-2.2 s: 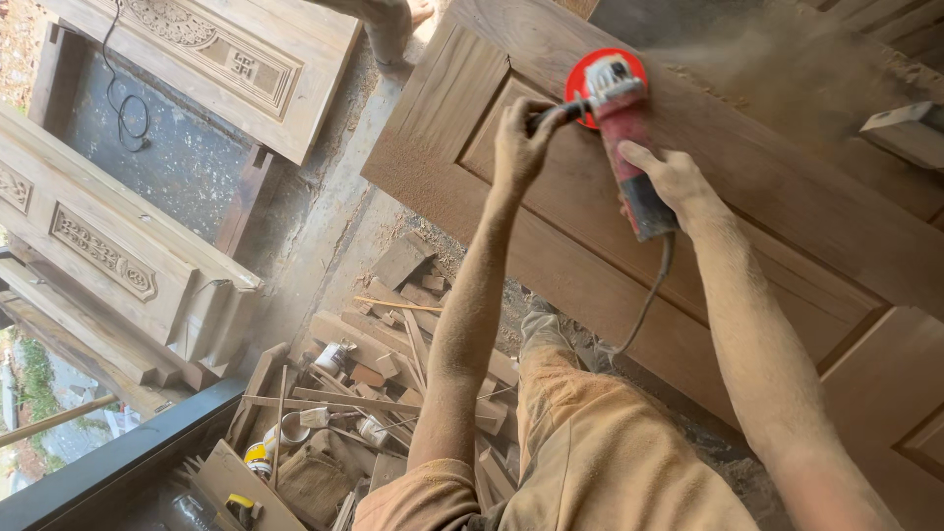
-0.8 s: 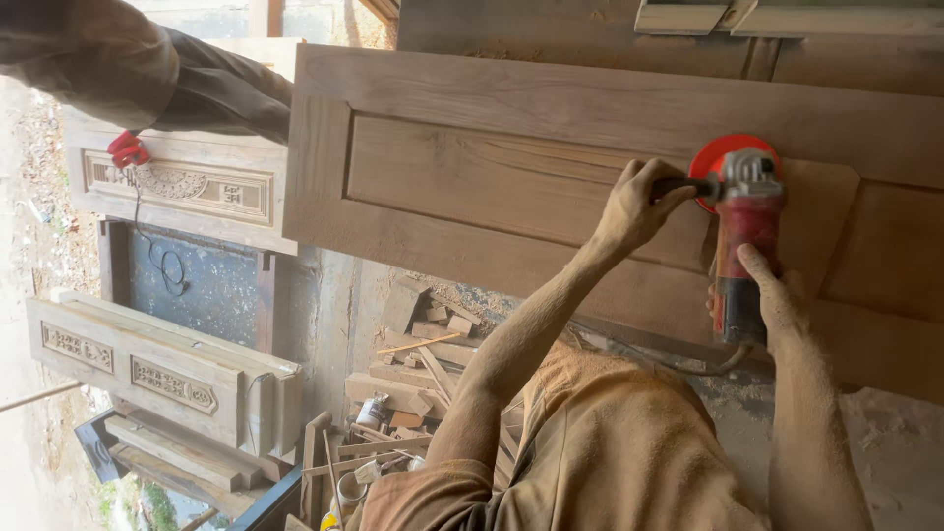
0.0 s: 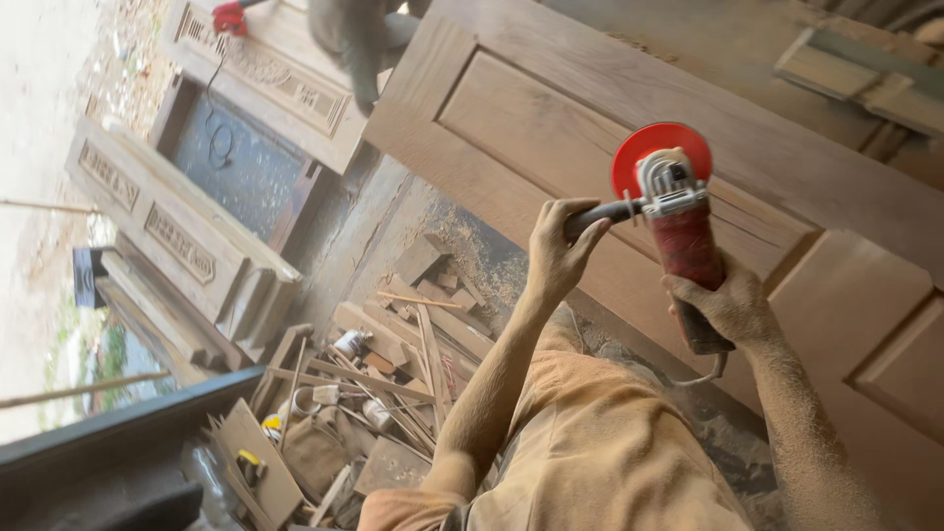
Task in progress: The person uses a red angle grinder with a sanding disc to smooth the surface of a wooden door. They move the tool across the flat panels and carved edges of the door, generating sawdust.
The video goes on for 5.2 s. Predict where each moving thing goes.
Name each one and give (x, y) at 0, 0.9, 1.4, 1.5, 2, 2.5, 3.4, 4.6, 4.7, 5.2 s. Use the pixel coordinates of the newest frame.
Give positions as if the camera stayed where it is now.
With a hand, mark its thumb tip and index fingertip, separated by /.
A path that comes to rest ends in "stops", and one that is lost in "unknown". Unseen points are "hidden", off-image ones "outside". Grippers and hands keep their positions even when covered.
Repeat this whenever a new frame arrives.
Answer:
red angle grinder with sanding disc: (681, 236) (586, 121) (767, 250) (791, 275) (907, 304) (621, 110) (887, 275) outside outside outside
left hand: (605, 223)/(590, 203) (531, 114)/(523, 106) (709, 224)/(694, 211) (732, 243)/(715, 229) (856, 254)/(833, 235) (568, 103)/(563, 103) (830, 240)/(806, 227) outside outside outside
right hand: (666, 282)/(679, 270) (582, 136)/(593, 152) (767, 272)/(760, 293) (791, 293)/(780, 311) (901, 323)/(874, 346) (619, 130)/(635, 149) (884, 301)/(873, 314) outside outside outside

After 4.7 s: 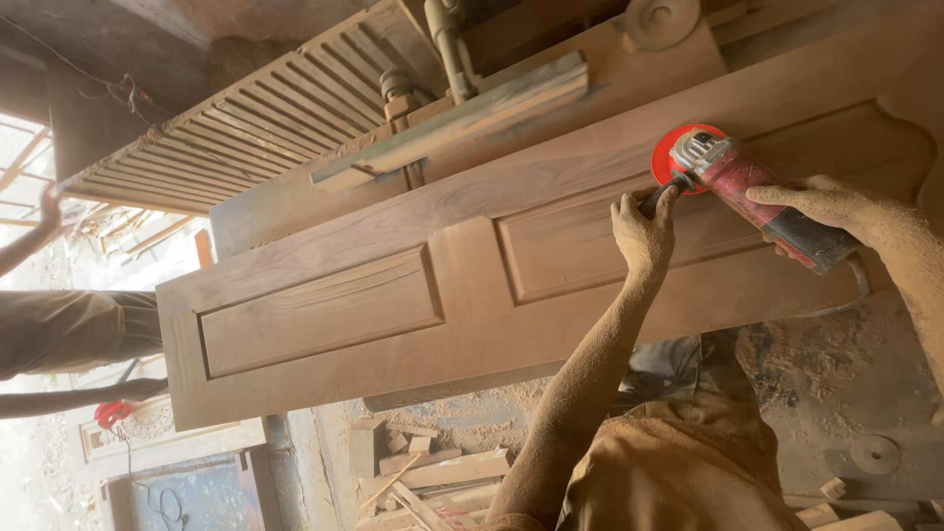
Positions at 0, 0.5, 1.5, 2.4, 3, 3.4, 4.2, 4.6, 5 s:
red angle grinder with sanding disc: (733, 178) (939, 128) (596, 219) (597, 209) (716, 172) (797, 131) outside outside outside
left hand: (675, 189)/(653, 195) (871, 132)/(830, 142) (547, 247)/(532, 250) (556, 243)/(540, 246) (672, 203)/(650, 209) (750, 159)/(724, 166) outside/(914, 112) outside outside
right hand: (760, 200)/(772, 223) outside (611, 222)/(625, 232) (611, 212)/(625, 215) (731, 175)/(735, 179) (817, 136)/(813, 148) outside outside outside

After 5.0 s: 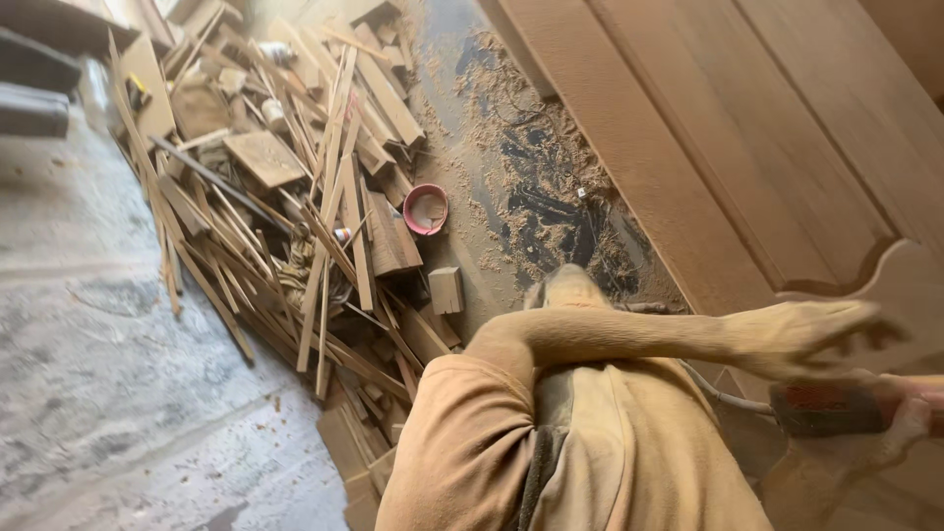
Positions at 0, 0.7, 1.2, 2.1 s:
red angle grinder with sanding disc: (892, 401) (587, 242) (462, 100) (405, 61)
left hand: (857, 388)/(886, 344) (513, 300)/(529, 262) (416, 186)/(439, 157) (423, 71)/(417, 82)
right hand: (922, 423)/(877, 395) (598, 250)/(591, 244) (443, 108)/(443, 122) unknown

